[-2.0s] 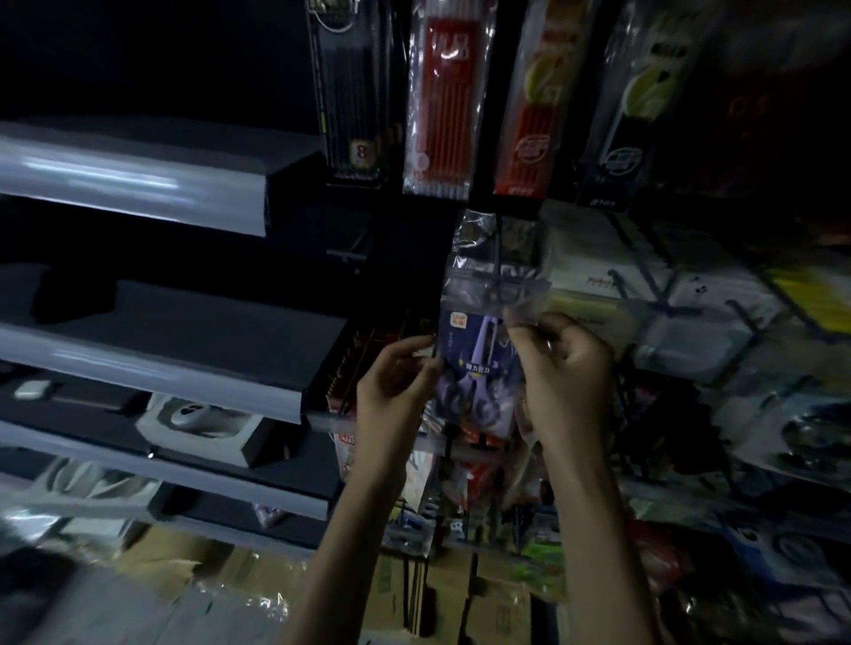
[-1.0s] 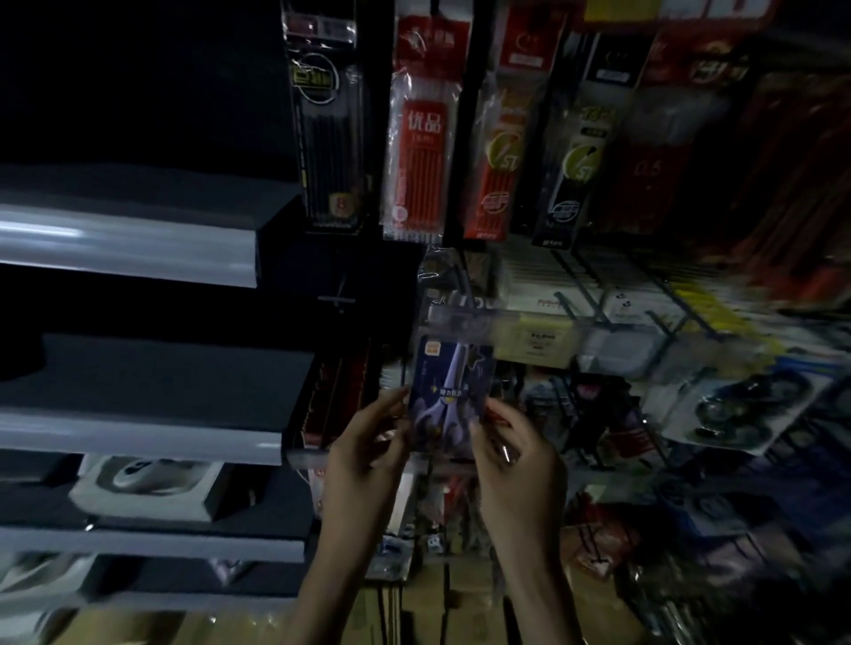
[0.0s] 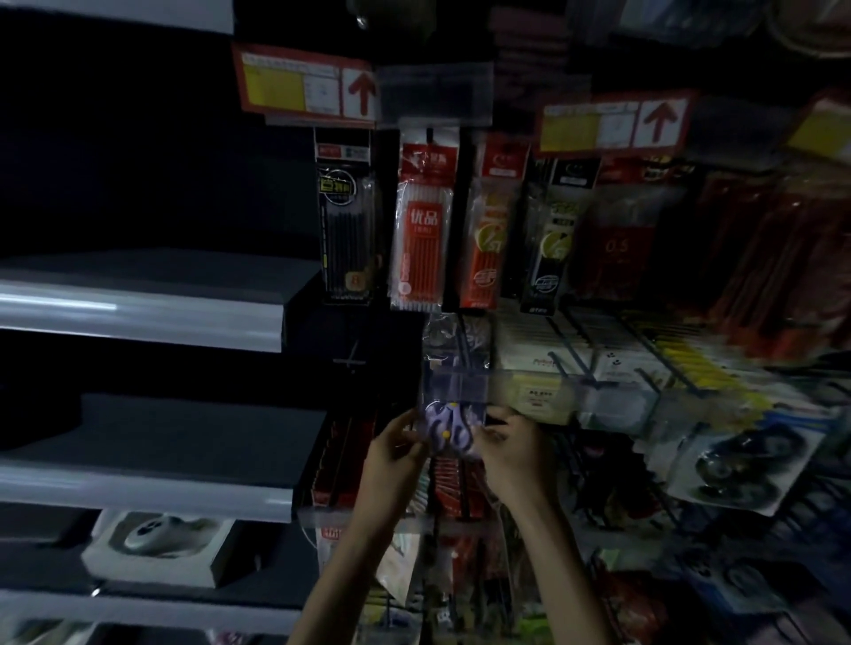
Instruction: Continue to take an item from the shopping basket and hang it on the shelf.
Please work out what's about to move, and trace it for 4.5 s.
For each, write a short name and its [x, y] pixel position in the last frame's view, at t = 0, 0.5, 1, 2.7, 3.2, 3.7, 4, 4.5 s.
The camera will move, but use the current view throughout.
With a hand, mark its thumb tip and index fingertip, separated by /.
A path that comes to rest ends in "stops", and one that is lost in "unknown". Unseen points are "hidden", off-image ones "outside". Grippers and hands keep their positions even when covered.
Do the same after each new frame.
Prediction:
purple scissors pack: [452, 404] [450, 396] [451, 389] stops
pink scissors pack: hidden hidden hidden [474, 583] [490, 524] [493, 514] [508, 515] [506, 526]
clear plastic price tag holder: [459, 388] [459, 388] [459, 388] [459, 388] [459, 388] [459, 388] [459, 388] [477, 366]
left hand: [423, 442]/[427, 414] [427, 452]/[423, 420] [426, 446]/[425, 424] [437, 627]/[457, 595] [447, 531]/[458, 519] [445, 438]/[444, 422] [440, 407]/[436, 393] [455, 391]/[462, 378]
right hand: [471, 422]/[474, 421] [460, 435]/[465, 432] [457, 426]/[465, 421] [546, 490]/[506, 492] [511, 493]/[509, 481] [519, 478]/[510, 470] [533, 476]/[526, 472] [523, 478]/[521, 469]

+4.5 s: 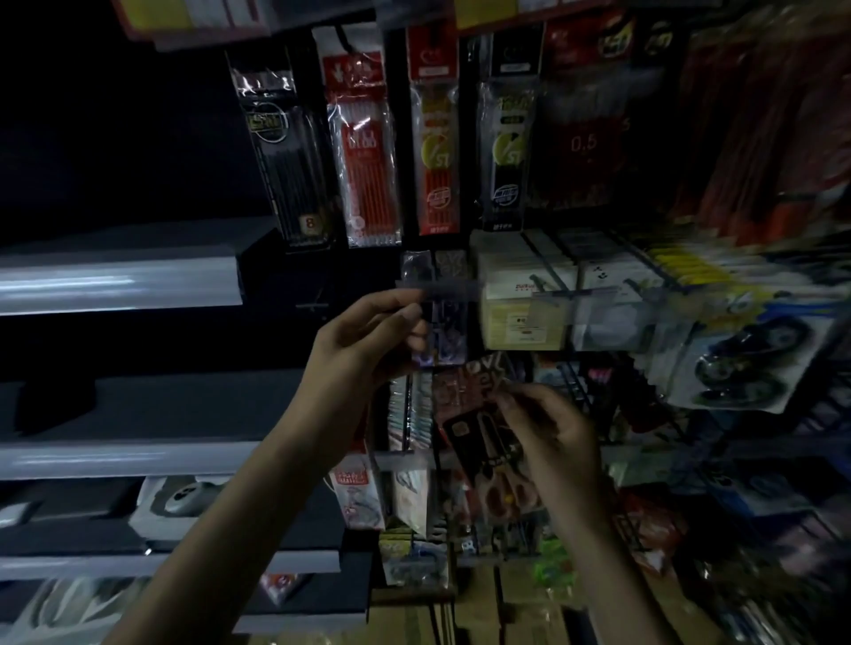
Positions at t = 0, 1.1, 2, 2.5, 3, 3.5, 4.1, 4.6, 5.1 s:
pink scissors pack: [489, 446] [443, 370] [443, 372] [441, 367] [438, 353] [439, 335] [438, 333] [437, 327] [437, 325]
clear plastic price tag holder: [439, 291] [428, 277] [435, 311] stops
left hand: [410, 315]/[423, 304] [389, 305]/[410, 281] [385, 369]/[382, 354] [399, 391]/[401, 380] [412, 389]/[403, 358] [414, 366]/[407, 341] [415, 381]/[413, 353] stops
right hand: [504, 399]/[500, 391] [464, 318]/[462, 319] [465, 320]/[469, 322] [467, 363]/[479, 350] [446, 390]/[477, 341] [449, 354]/[468, 314] [446, 380]/[467, 339] [442, 382]/[457, 344] [450, 379]/[467, 344]

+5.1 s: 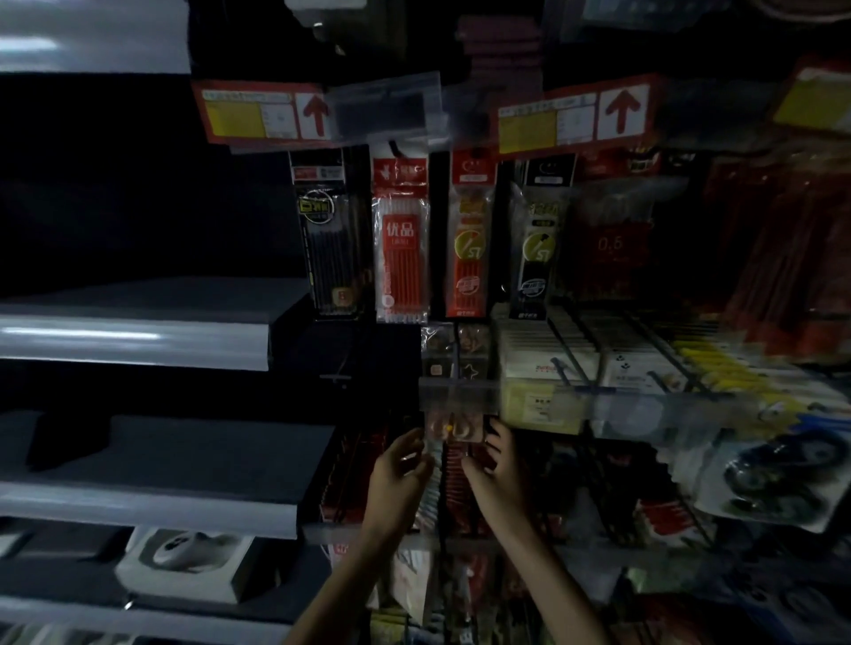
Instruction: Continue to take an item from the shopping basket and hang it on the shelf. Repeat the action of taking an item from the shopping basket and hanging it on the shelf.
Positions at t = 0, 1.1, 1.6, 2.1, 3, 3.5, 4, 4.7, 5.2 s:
left hand: [430, 458]/[425, 429] outside outside unknown
right hand: [463, 454]/[483, 419] outside outside unknown

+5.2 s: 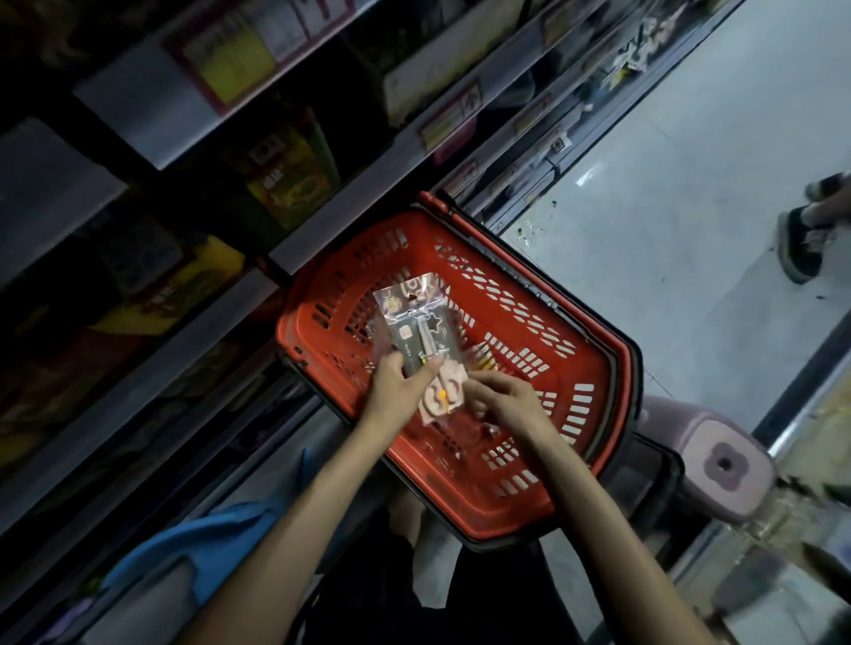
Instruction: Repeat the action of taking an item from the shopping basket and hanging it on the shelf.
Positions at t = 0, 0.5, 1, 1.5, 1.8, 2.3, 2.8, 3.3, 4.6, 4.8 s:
pink scissors pack: [425, 346] [408, 341] [402, 341] [386, 334] [408, 338] [417, 289] [628, 469] outside hidden hidden
teal scissors pack: hidden hidden [474, 367] [495, 339] [513, 310] [531, 310] [719, 619] outside hidden hidden
left hand: [443, 357]/[433, 369] [415, 365]/[403, 390] [413, 364]/[403, 387] [405, 352]/[397, 367] [449, 339]/[425, 349] [477, 322]/[452, 306] [651, 573]/[631, 505] outside unknown
right hand: [470, 386]/[463, 385] [477, 397]/[489, 385] [485, 388]/[486, 382] [504, 362]/[508, 335] [507, 343]/[519, 321] [565, 386]/[562, 366] outside/[816, 521] outside unknown

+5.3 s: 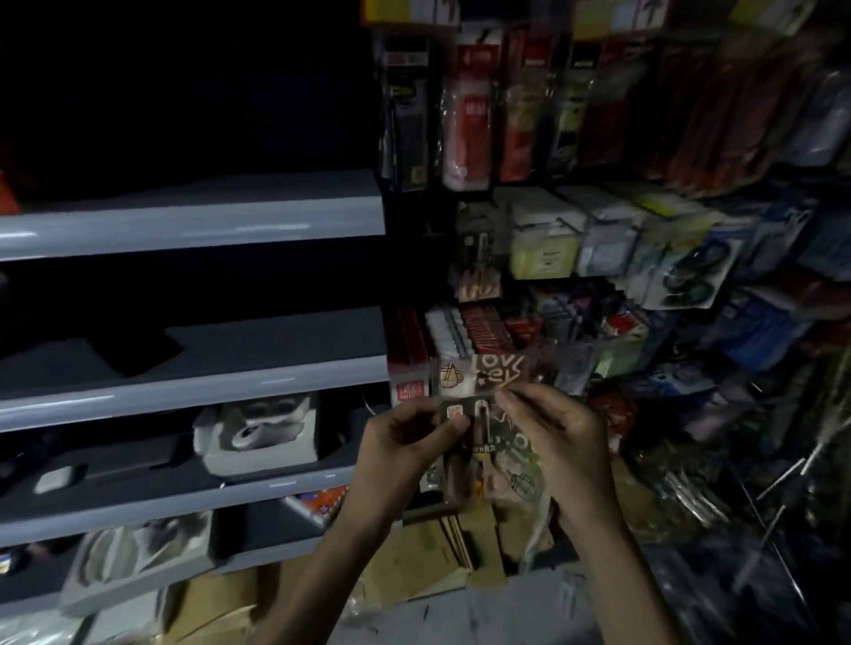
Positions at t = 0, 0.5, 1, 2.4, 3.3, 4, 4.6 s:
pink scissors pack: [479, 432] [495, 350] [526, 328] [510, 273] [510, 277] [508, 281] [499, 267]
teal scissors pack: [532, 481] [536, 403] [552, 371] [531, 325] [537, 321] [547, 350] [533, 340]
clear plastic price tag holder: hidden hidden [496, 238] [513, 217] [517, 239] stops
left hand: [457, 424]/[460, 418] [461, 317]/[466, 318] [490, 272]/[485, 264] [498, 244]/[505, 226] [479, 284]/[473, 270] [482, 305]/[480, 300] [474, 294]/[473, 292]
right hand: [505, 396]/[501, 389] [521, 321]/[519, 315] [546, 299]/[543, 294] [527, 243]/[519, 254] [523, 243]/[522, 253] [523, 285]/[527, 283] [511, 272]/[515, 276]

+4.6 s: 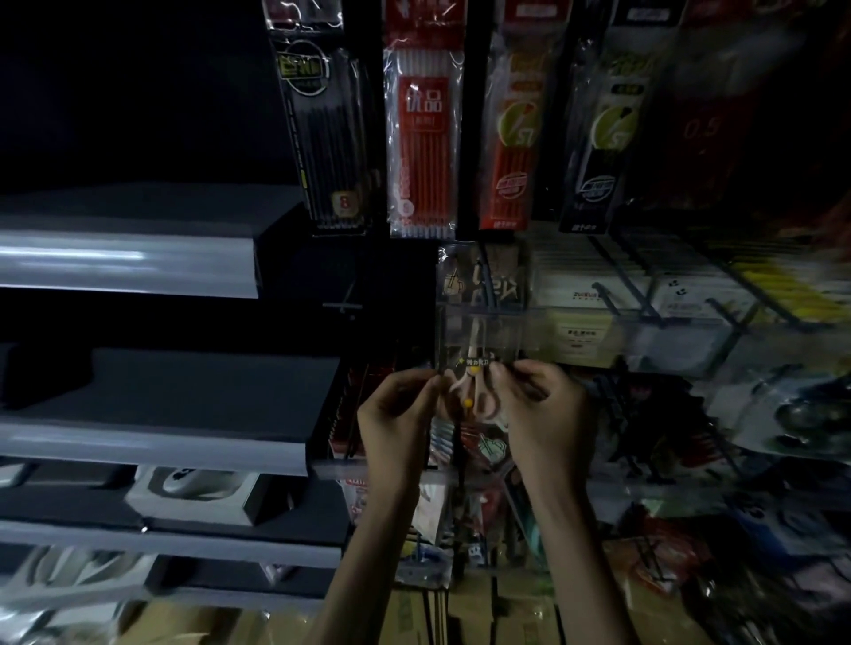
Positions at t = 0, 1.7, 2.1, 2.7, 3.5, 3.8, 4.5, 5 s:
pink scissors pack: [479, 352] [477, 324] [480, 331] stops
teal scissors pack: [512, 479] [505, 454] [537, 480] [518, 473] [494, 460] [504, 450] [532, 447] [509, 421]
clear plastic price tag holder: [484, 330] [484, 330] [484, 330] [484, 330] [484, 330] [484, 330] [484, 330] [493, 292]
left hand: [438, 383]/[438, 379] [446, 389]/[437, 357] unknown
right hand: [499, 361]/[510, 365] [499, 360]/[514, 350] [585, 375]/[552, 390] [592, 405]/[580, 409] [508, 416]/[509, 408] [524, 401]/[521, 399] [547, 399]/[546, 398] [540, 367]/[533, 366]

